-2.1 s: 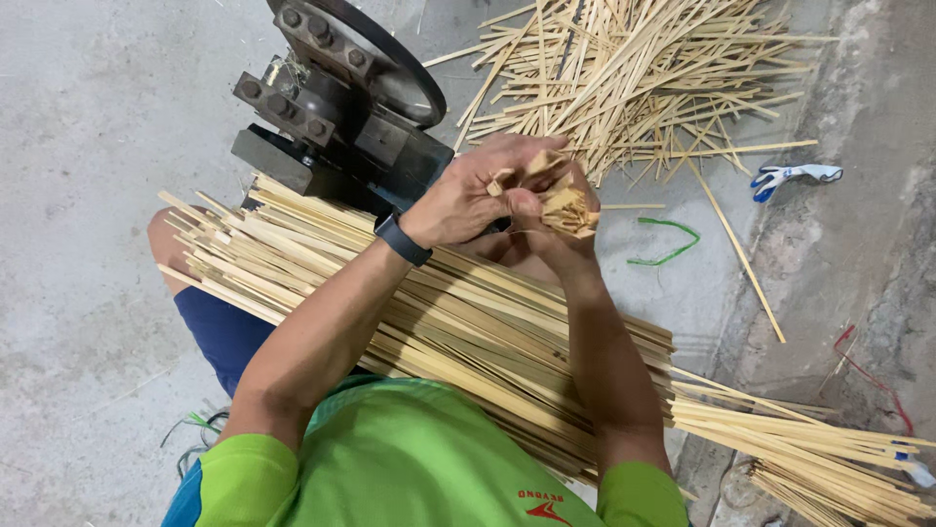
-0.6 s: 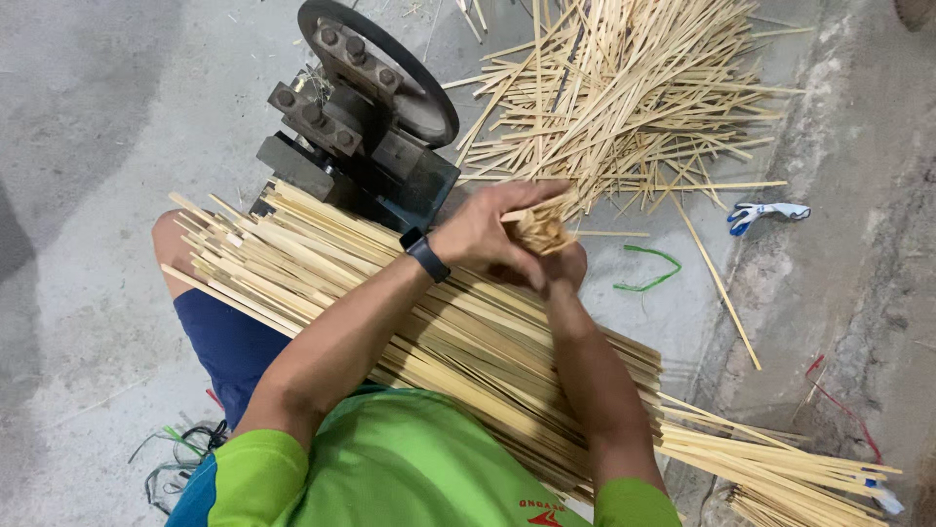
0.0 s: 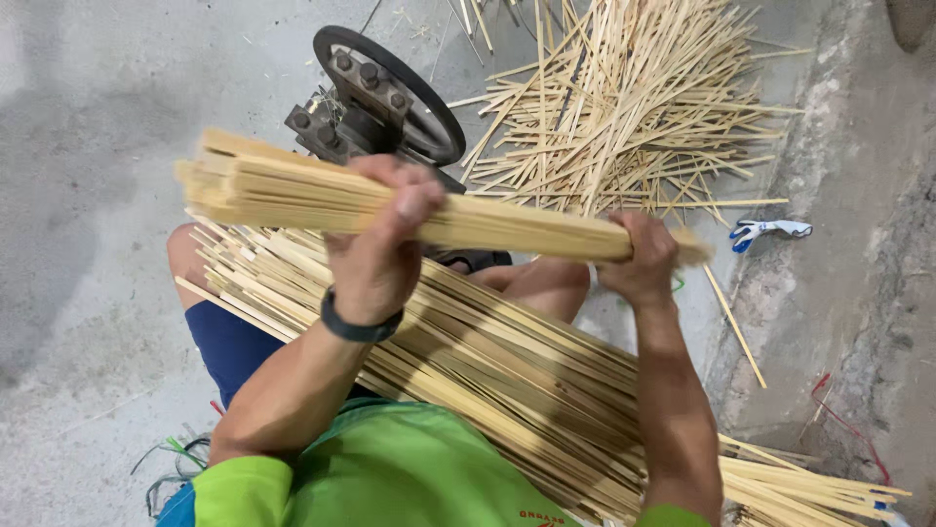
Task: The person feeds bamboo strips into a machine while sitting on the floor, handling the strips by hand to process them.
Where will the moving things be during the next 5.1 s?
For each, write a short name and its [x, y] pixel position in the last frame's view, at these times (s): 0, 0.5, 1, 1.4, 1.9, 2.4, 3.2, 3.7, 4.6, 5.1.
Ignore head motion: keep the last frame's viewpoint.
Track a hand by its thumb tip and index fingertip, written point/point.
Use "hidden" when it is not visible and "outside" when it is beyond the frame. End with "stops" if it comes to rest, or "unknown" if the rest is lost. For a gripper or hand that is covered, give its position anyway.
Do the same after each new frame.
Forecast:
bundle of split bamboo strips: [436, 217] [606, 102] hidden hidden hidden hidden hidden hidden hidden hidden
bamboo strip: hidden [504, 343] [442, 343] [487, 290] [591, 297] [396, 183] [194, 64] [401, 145] [427, 199] hidden
left hand: [431, 213]/[418, 194] [383, 294]/[408, 298] [353, 306]/[388, 325] [411, 257]/[442, 250] [239, 184]/[246, 182] [295, 91]/[277, 102] outside [396, 185]/[392, 126] [439, 326]/[463, 321] [414, 345]/[419, 319]
right hand: [589, 233]/[607, 216] [612, 235]/[626, 229] unknown

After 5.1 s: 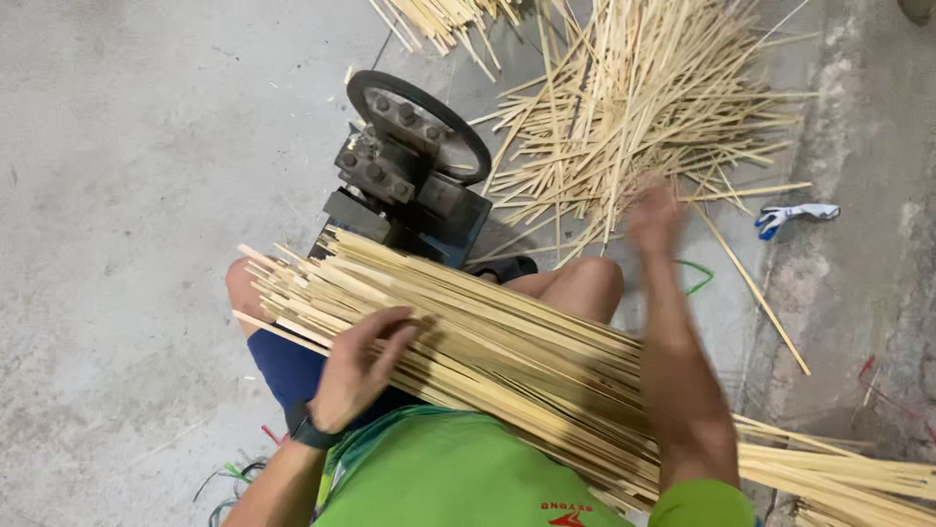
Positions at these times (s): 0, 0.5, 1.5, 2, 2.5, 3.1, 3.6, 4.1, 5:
large bundle of bamboo strips: [483, 359] [466, 337] [449, 332] [459, 325] [450, 345] [482, 369] stops
bamboo strip: hidden hidden hidden hidden [485, 275] [605, 287] [431, 216] [264, 125] hidden
left hand: [411, 337]/[414, 313] [320, 291]/[271, 265] [288, 241]/[289, 249] [320, 254]/[319, 255] [254, 338]/[223, 320] [288, 328]/[267, 309] [273, 122]/[247, 146] [290, 118]/[291, 114] [221, 109]/[239, 99]
right hand: [614, 176]/[605, 183] [480, 296]/[487, 276] [487, 289]/[481, 296] [505, 290]/[506, 284] [511, 292]/[510, 278] [544, 263]/[552, 259] [498, 251]/[501, 244] [496, 309]/[494, 300] [559, 277]/[560, 267]

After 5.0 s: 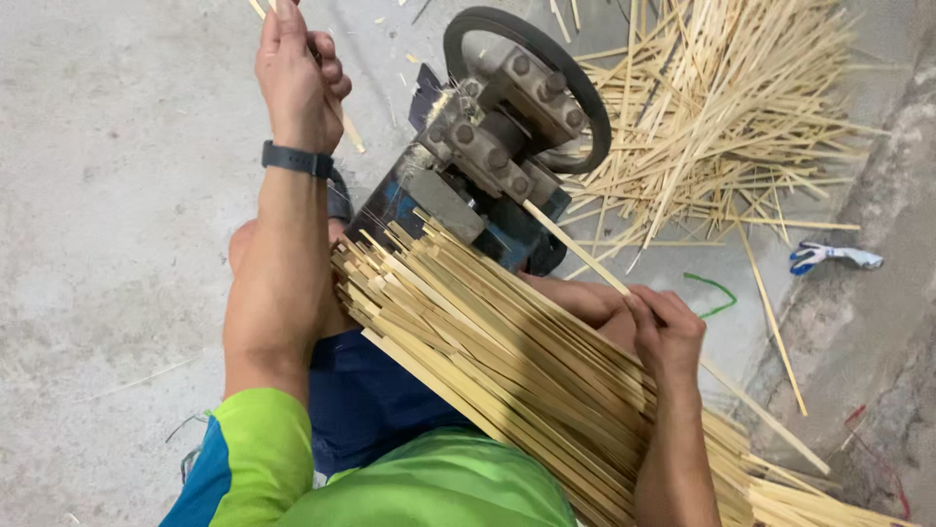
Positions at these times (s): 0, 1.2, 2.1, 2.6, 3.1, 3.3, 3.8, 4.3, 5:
bunch of thin bamboo strips: [310, 66] [326, 78] [352, 78] [351, 68] [323, 63] [323, 59] [359, 69] [351, 69] [352, 74]
bamboo strip: hidden hidden [532, 210] [385, 69] [357, 77] hidden hidden hidden hidden
bamboo strip: hidden hidden hidden hidden [625, 332] [651, 321] [550, 214] [395, 57] hidden
bamboo strip: hidden hidden hidden hidden hidden hidden hidden [635, 311] [506, 187]
left hand: [281, 6]/outside outside/[319, 12] [367, 34]/[384, 47] [355, 28]/[380, 40] [302, 5]/[335, 17] [300, 7]/[337, 16] [378, 28]/[392, 45] [356, 14]/[381, 31] [361, 25]/[381, 33]
right hand: [632, 298]/[635, 288] [637, 309]/[643, 299] [611, 300]/[624, 283] [598, 337]/[599, 325] [627, 342]/[629, 329] [649, 323]/[654, 314] [613, 305]/[626, 297] [645, 315]/[641, 308] [586, 338]/[587, 320]

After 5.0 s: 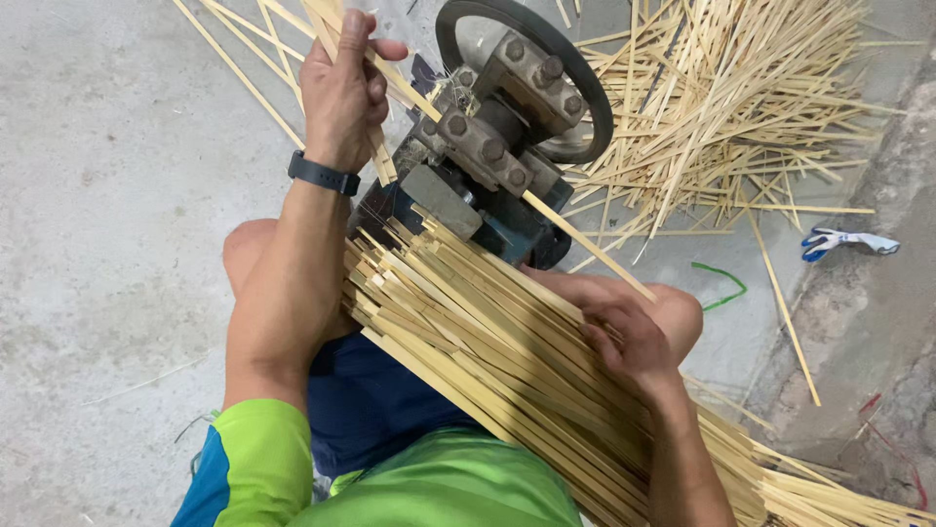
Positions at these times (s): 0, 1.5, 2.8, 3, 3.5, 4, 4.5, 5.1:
bunch of thin bamboo strips: [344, 66] [352, 69] [344, 71] [335, 67] [310, 63] [351, 77] [327, 64] outside
bamboo strip: hidden hidden hidden hidden [672, 322] [480, 150] [377, 64] hidden
left hand: [351, 14]/[373, 22] [359, 18]/[385, 29] [360, 20]/[373, 30] [346, 14]/[366, 17] [318, 2]/[328, 25] [376, 23]/[380, 43] [333, 6]/[352, 13] [345, 11]/[354, 28]
right hand: [589, 328]/[590, 310] [599, 336]/[599, 327] [586, 347]/[590, 335] [593, 350]/[597, 339] [633, 294]/[637, 279] [589, 340]/[589, 325] [610, 352]/[612, 344] [663, 290]/[666, 283]

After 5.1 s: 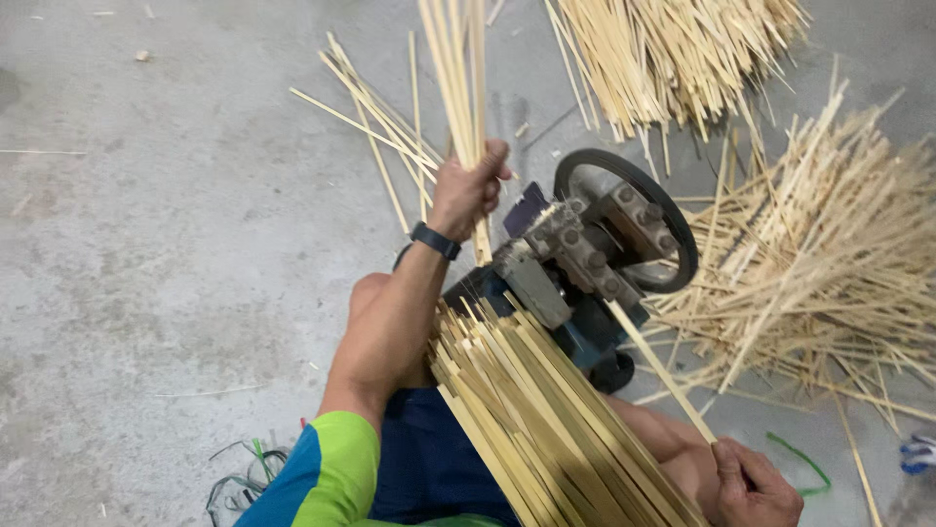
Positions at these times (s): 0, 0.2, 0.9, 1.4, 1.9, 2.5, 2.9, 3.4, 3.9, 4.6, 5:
bunch of thin bamboo strips: [464, 117] [472, 116] [480, 139] [457, 143] [484, 162] [478, 171] [461, 162] [469, 169] [482, 175] [464, 162] [465, 166]
bamboo strip: [709, 436] [684, 411] [470, 129] hidden hidden hidden hidden hidden hidden hidden hidden
bamboo strip: hidden hidden hidden [697, 493] [645, 377] [503, 185] [483, 179] hidden hidden hidden hidden
bamboo strip: hidden hidden hidden hidden hidden hidden hidden [693, 457] [629, 355] [502, 173] hidden
bamboo strip: hidden hidden hidden hidden hidden hidden hidden hidden hidden [714, 469] [637, 360]
left hand: [502, 145]/[500, 155] [518, 159]/[506, 153] [510, 151]/[514, 163] [478, 135]/[491, 144] [519, 157]/[515, 164] [502, 150]/[506, 157] [470, 128]/[483, 132] [478, 131]/[489, 136] [514, 156]/[512, 162] [478, 124]/[485, 136] [481, 129]/[479, 143]
right hand: [721, 448]/[724, 441] [691, 420]/[696, 412] [646, 473]/[644, 459] [701, 509]/[696, 490] [667, 417]/[678, 402] [641, 470]/[640, 464] [652, 478]/[649, 470] [694, 471]/[700, 462] [650, 427]/[664, 414] [694, 451]/[704, 444] [664, 423]/[672, 409]

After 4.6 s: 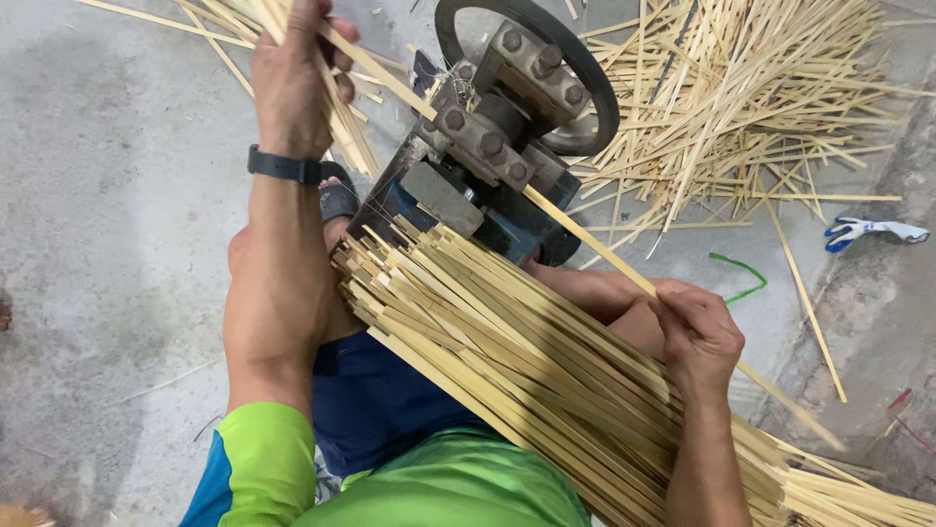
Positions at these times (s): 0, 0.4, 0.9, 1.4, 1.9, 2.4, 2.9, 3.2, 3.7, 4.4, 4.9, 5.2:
bunch of thin bamboo strips: [312, 62] [316, 66] [340, 76] [308, 70] [339, 78] [314, 70] [324, 73] [340, 75] [319, 70] [349, 76] [332, 76] [303, 72]
bamboo strip: [676, 312] [582, 233] [379, 67] hidden hidden hidden hidden hidden hidden hidden hidden hidden
bamboo strip: hidden hidden hidden [682, 324] [491, 166] [367, 60] hidden hidden hidden hidden hidden hidden
bamboo strip: hidden hidden hidden hidden hidden [666, 309] [553, 212] [422, 103] [365, 65] hidden hidden hidden
bamboo strip: hidden hidden hidden hidden hidden hidden hidden hidden [645, 287] [525, 183] [381, 63] hidden
left hand: outside/[324, 15] [312, 6]/[323, 28] [350, 12]/[358, 36] outside/[305, 9] [351, 13]/[355, 28] outside/[316, 12] [325, 7]/[329, 17] [350, 10]/[353, 20] outside/[311, 4] [365, 16]/[366, 23] [339, 11]/[342, 21] [278, 1]/[288, 16]
right hand: [655, 302]/[663, 292] [621, 288]/[625, 273] [601, 339]/[604, 326] [659, 299]/[659, 291] [599, 317]/[602, 304] [661, 302]/[659, 295] [604, 278]/[606, 262] [594, 329]/[595, 317] [639, 300]/[641, 292] [587, 315]/[592, 301] [607, 327]/[606, 315] [610, 327]/[609, 316]

